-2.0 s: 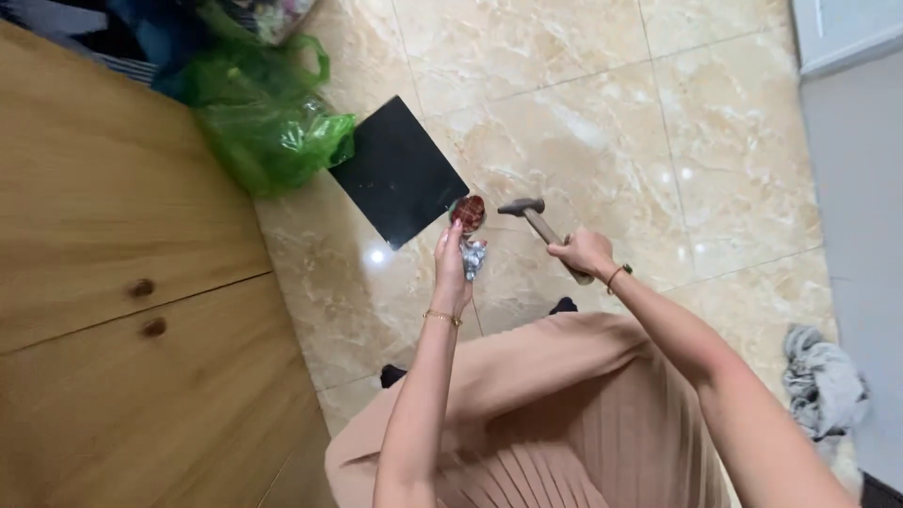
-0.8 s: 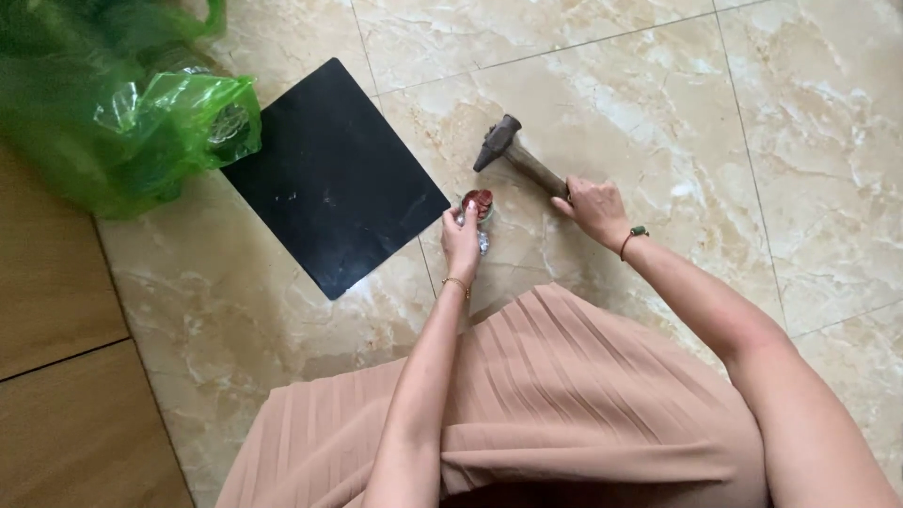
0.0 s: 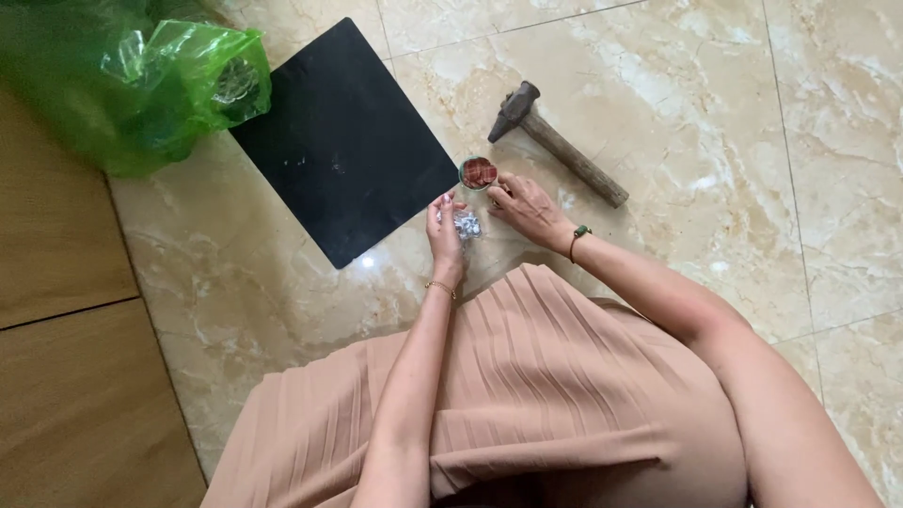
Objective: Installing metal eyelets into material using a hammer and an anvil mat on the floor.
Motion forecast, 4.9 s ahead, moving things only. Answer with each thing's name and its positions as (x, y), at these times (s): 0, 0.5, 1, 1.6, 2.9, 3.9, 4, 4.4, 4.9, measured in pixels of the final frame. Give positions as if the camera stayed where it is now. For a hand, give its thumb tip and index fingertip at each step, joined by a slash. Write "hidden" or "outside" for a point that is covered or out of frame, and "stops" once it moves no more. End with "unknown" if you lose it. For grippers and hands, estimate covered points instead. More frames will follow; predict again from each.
small clear bag of silver eyelets: (467, 224) (459, 231) (441, 237) (447, 238) (475, 207) (487, 196) (485, 196) (471, 207) (463, 207)
small clear bag of silver washers: hidden (476, 215) (482, 229) (520, 150) (500, 150) stops
left hand: (444, 197)/(454, 192) (437, 187)/(456, 183) (424, 204)/(419, 198) (444, 236)/(428, 215) (472, 216)/(466, 200) (480, 213)/(478, 203) (479, 213)/(479, 208) (461, 219)/(461, 210) (450, 212)/(448, 211)
right hand: (490, 211)/(489, 192) (470, 230)/(470, 205) (487, 228)/(488, 222) (524, 159)/(519, 145) (506, 167)/(508, 132) (500, 195)/(499, 193) (500, 198)/(498, 189) (489, 208)/(486, 203) (481, 206)/(479, 208)

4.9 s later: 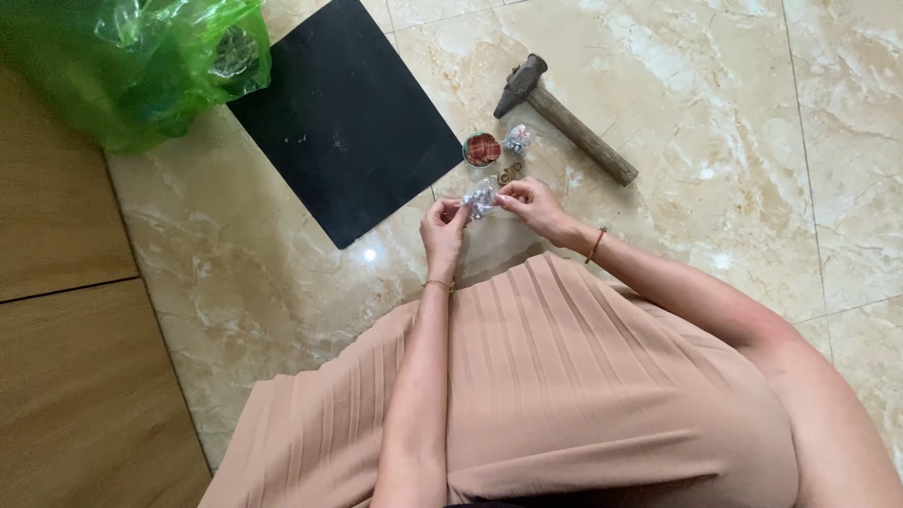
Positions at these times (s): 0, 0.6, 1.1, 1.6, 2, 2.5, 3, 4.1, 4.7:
small clear bag of silver eyelets: (480, 200) (478, 199) (485, 193) (487, 193) (448, 180) (448, 165) (411, 187) stops
brass die sleeve: (516, 168) (516, 168) (516, 168) (516, 168) (516, 168) (516, 168) (544, 166) hidden hidden
left hand: (466, 205)/(465, 204) (459, 200)/(454, 182) (468, 194)/(469, 167) (467, 188)/(463, 156) (425, 185)/(416, 168) (423, 181)/(417, 172) (524, 199)/(518, 172) (506, 202)/(502, 187) (524, 243)/(518, 213)
right hand: (499, 199)/(497, 202) (503, 206)/(498, 199) (502, 206)/(501, 196) (504, 204)/(506, 190) (524, 189)/(526, 164) (555, 150)/(552, 141) (545, 172)/(548, 163) (518, 214)/(508, 184) (503, 154)/(511, 155)

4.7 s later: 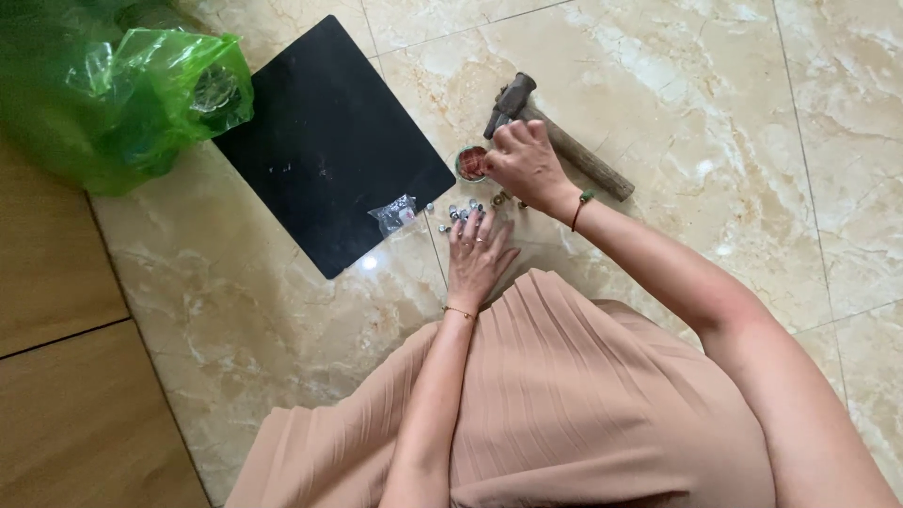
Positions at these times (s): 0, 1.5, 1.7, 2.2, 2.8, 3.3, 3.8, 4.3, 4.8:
red fabric disc: hidden hidden hidden hidden (469, 184) (470, 185) (490, 190) stops
red fabric disc: hidden hidden hidden hidden hidden (462, 184) (464, 226) stops
left hand: (515, 251)/(506, 223) (491, 232)/(476, 204) (488, 231)/(473, 205) (480, 219)/(460, 195) (459, 182)/(464, 179) (454, 183)/(469, 178) (472, 221)/(470, 211) (473, 230)/(482, 201) (465, 227)/(457, 205)
right hand: (489, 166)/(496, 167) (488, 166)/(490, 169) (484, 169)/(483, 174) (481, 168)/(479, 163) (483, 182)/(475, 186) (485, 184)/(479, 187) (493, 190)/(499, 189) (491, 208)/(495, 202) (488, 222)/(495, 206)

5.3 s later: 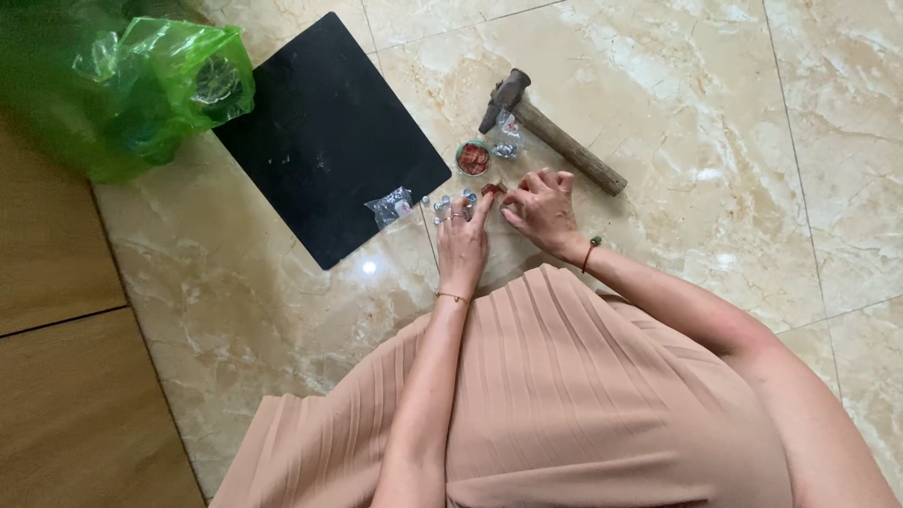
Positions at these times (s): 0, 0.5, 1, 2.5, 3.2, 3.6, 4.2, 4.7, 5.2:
brass die sleeve: hidden hidden hidden hidden (523, 180) (523, 187) (500, 187) (496, 188) (493, 189)
left hand: (477, 227)/(489, 191) (477, 227)/(484, 194) (478, 230)/(486, 197) (480, 207)/(470, 192) (483, 196)/(482, 194) stops
right hand: (504, 210)/(509, 204) (491, 196)/(494, 190) (491, 196)/(495, 191) (504, 189)/(507, 186) (525, 185)/(523, 174) (525, 185)/(525, 183) (508, 178)/(504, 179) (504, 180)/(500, 182) (499, 182)/(496, 184)

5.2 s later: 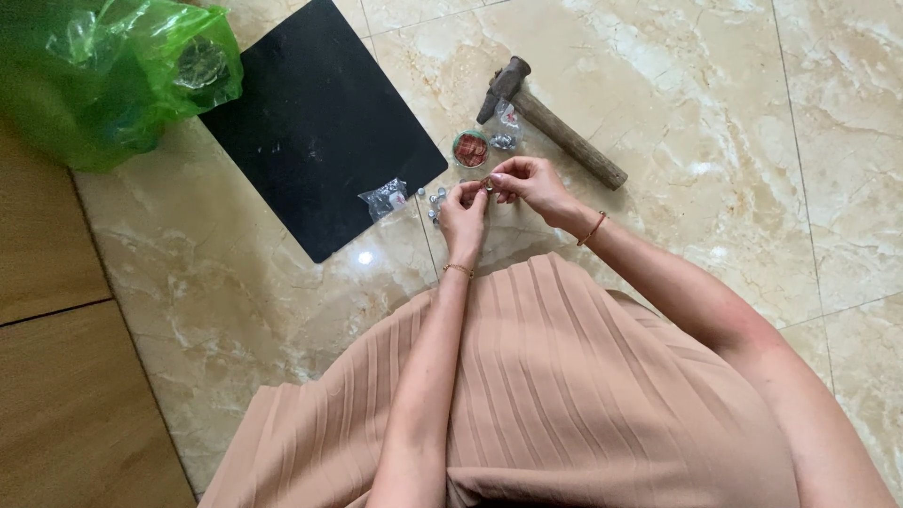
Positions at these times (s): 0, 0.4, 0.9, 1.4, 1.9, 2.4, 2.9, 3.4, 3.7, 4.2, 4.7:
small brass punch: (518, 193) (518, 193) (518, 193) (518, 193) (518, 193) (518, 193) (518, 193) (526, 187) (535, 182) (487, 191) (492, 186)
left hand: (483, 190)/(479, 185) (484, 190)/(480, 186) (484, 190)/(481, 186) (489, 195)/(479, 184) (490, 202)/(483, 178) (487, 202)/(481, 187) (486, 201)/(476, 184) (574, 325)/(607, 330) (575, 403)/(609, 407) (429, 334)/(440, 323) (459, 193)/(454, 180)
right hand: (496, 175)/(493, 177) (495, 178)/(493, 178) (494, 177)/(492, 179) (492, 182)/(493, 181) (492, 195)/(491, 180) (490, 196)/(491, 184) (517, 164)/(515, 159) (525, 194)/(533, 184) (531, 185)/(533, 173) (486, 197)/(484, 188) (491, 195)/(492, 185)

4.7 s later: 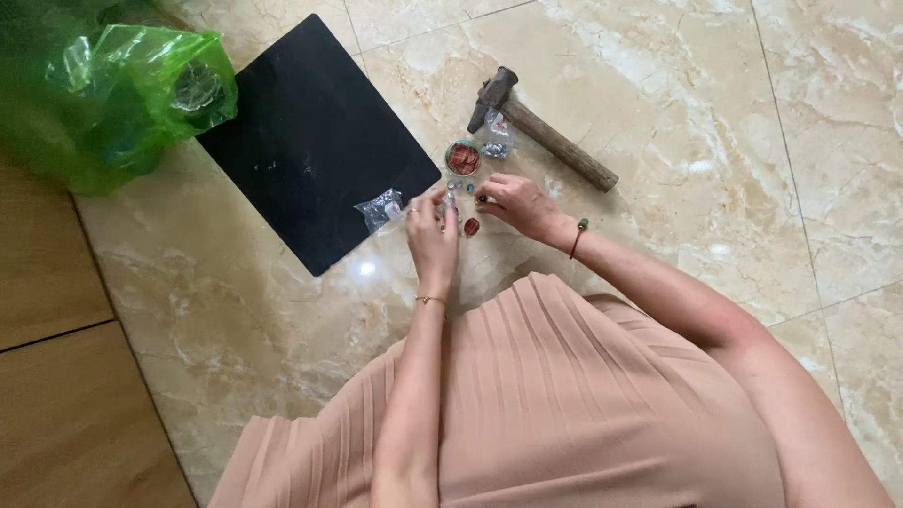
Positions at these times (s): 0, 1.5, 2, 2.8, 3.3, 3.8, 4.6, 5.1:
round brass die base: (481, 200) (456, 229) (458, 226) (453, 190) (451, 206) (453, 208) (442, 211) (450, 208)
left hand: (449, 206)/(443, 194) (463, 246)/(445, 229) (461, 236)/(451, 223) (455, 200)/(447, 183) (459, 212)/(453, 199) (460, 213)/(456, 198) (447, 216)/(438, 204) (454, 217)/(445, 199)
right hand: (481, 207)/(481, 196) (449, 212)/(450, 204) (460, 208)/(459, 203) (472, 180)/(473, 178) (463, 196)/(466, 199) (462, 199)/(464, 197) (484, 203)/(486, 200) (488, 220)/(489, 216)

